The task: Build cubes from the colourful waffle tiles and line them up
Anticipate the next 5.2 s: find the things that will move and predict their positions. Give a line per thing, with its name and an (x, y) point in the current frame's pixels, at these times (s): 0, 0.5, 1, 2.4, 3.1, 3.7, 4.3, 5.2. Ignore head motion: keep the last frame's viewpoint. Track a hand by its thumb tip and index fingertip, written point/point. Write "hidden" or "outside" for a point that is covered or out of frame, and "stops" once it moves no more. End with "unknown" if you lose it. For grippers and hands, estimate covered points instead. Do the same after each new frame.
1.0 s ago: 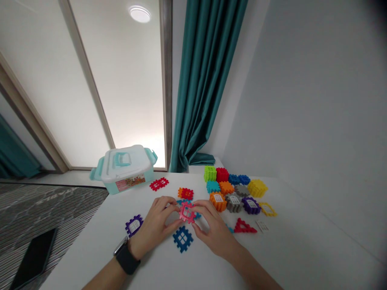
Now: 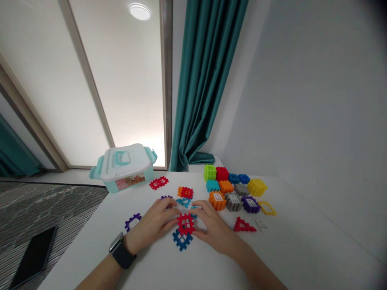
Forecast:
red window waffle tile: (186, 224) (185, 218) (184, 223) (185, 213) stops
left hand: (175, 221)/(181, 218) (178, 228)/(181, 210) (178, 230)/(183, 214) (178, 224)/(181, 207) (179, 224)/(182, 206) (184, 218)/(181, 225) (185, 221)/(182, 224) (184, 225)/(184, 207)
right hand: (195, 232)/(187, 216) (193, 231)/(189, 213) (195, 227)/(185, 216) (195, 223)/(190, 217) (195, 221)/(189, 215) (198, 212)/(199, 218) (198, 213)/(196, 216) (192, 223)/(190, 208)

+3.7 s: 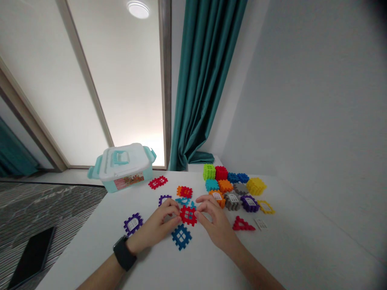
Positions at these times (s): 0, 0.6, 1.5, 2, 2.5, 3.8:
red window waffle tile: (188, 215) (188, 215) (187, 213) (188, 214) (189, 212) (228, 183)
left hand: (183, 218)/(180, 224) (184, 221)/(181, 223) (183, 225)/(183, 206) (185, 226)/(184, 207) (185, 224)/(186, 206) (206, 199)/(207, 192)
right hand: (197, 212)/(199, 217) (197, 213)/(195, 215) (191, 222)/(189, 208) (191, 222)/(189, 209) (194, 222)/(190, 209) (231, 191)/(228, 183)

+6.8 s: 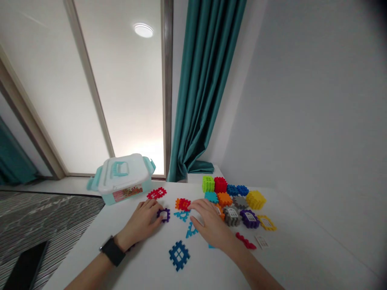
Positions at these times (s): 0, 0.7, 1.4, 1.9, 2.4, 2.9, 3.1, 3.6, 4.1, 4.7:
purple waffle tile with white window: (163, 215) (163, 215) (165, 221) (172, 223) (176, 229) (177, 228) (176, 229) (172, 226) stops
left hand: (160, 217)/(164, 215) (156, 226)/(162, 217) (159, 230)/(161, 223) (164, 235)/(167, 226) (167, 240)/(173, 228) (169, 241)/(173, 216) (169, 242)/(173, 219) (166, 239)/(170, 217) (166, 240)/(173, 218) (173, 238)/(177, 219)
right hand: (193, 217)/(187, 213) (182, 255)/(172, 249) (183, 256)/(173, 248) (187, 239)/(180, 225) (185, 240)/(179, 228) (186, 239)/(180, 227) (185, 240)/(179, 230) (188, 239)/(177, 231) (185, 244)/(173, 234) (183, 240)/(176, 232)

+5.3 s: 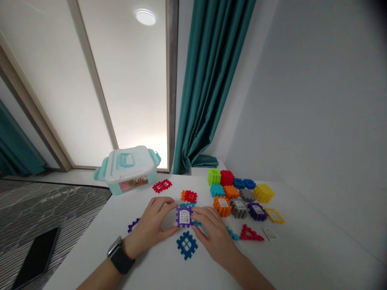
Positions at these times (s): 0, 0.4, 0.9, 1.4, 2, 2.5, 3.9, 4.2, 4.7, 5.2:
purple waffle tile with white window: (184, 216) (184, 216) (186, 216) (189, 220) (189, 221) (185, 218) (203, 219) (223, 222) (256, 220) (259, 209)
left hand: (176, 226)/(179, 207) (176, 226)/(180, 208) (180, 227)/(182, 213) (181, 221)/(181, 229) (183, 224)/(183, 228) (179, 229)/(179, 215) (197, 230)/(197, 213) (217, 232)/(215, 216) (238, 231)/(239, 222) (233, 232)/(239, 230)
right hand: (195, 224)/(190, 221) (195, 225)/(190, 221) (197, 224)/(192, 222) (198, 213)/(196, 220) (199, 220)/(195, 221) (196, 229)/(190, 223) (208, 228)/(206, 221) (227, 231)/(226, 224) (262, 233)/(259, 224) (263, 215)/(260, 209)

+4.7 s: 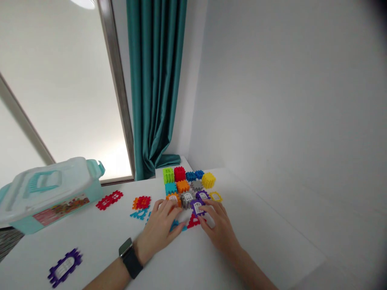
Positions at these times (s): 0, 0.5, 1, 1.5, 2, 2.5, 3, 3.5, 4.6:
purple waffle tile with white window: (198, 207) (203, 195) stops
red window waffle tile: (143, 202) (143, 202) (143, 202) (143, 202) (143, 202) (143, 202) (143, 202) (143, 202) (137, 217)
left hand: (182, 223)/(183, 214) (178, 225)/(183, 221) (177, 225)/(183, 222) (177, 225)/(183, 222) (177, 223)/(182, 221) (149, 222)/(153, 221) (126, 229)/(131, 227) (120, 230)/(125, 227) (124, 221)/(124, 227)
right hand: (202, 217)/(199, 210) (206, 199)/(204, 195) (206, 198)/(203, 196) (206, 199)/(203, 196) (206, 201)/(202, 197) (178, 212)/(171, 210) (156, 220)/(148, 220) (143, 208)/(143, 201) (141, 224)/(136, 217)

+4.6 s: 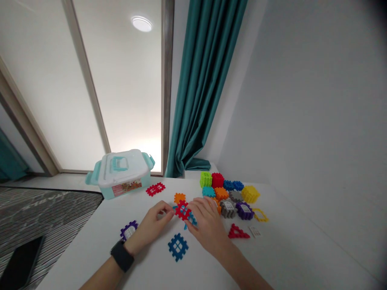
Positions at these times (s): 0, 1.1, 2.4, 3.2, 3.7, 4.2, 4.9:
red window waffle tile: (183, 210) (182, 224) (185, 219) (186, 219) (190, 221) (190, 222) (187, 225)
left hand: (174, 211)/(173, 216) (175, 220)/(172, 225) (175, 228)/(180, 211) (180, 227)/(182, 219) (183, 224)/(181, 231) (185, 225)/(183, 235) (184, 228)/(182, 228)
right hand: (188, 218)/(185, 210) (194, 230)/(186, 218) (195, 226)/(190, 215) (197, 223)/(192, 222) (198, 215)/(199, 223) (198, 215)/(197, 224) (196, 227)/(191, 228)

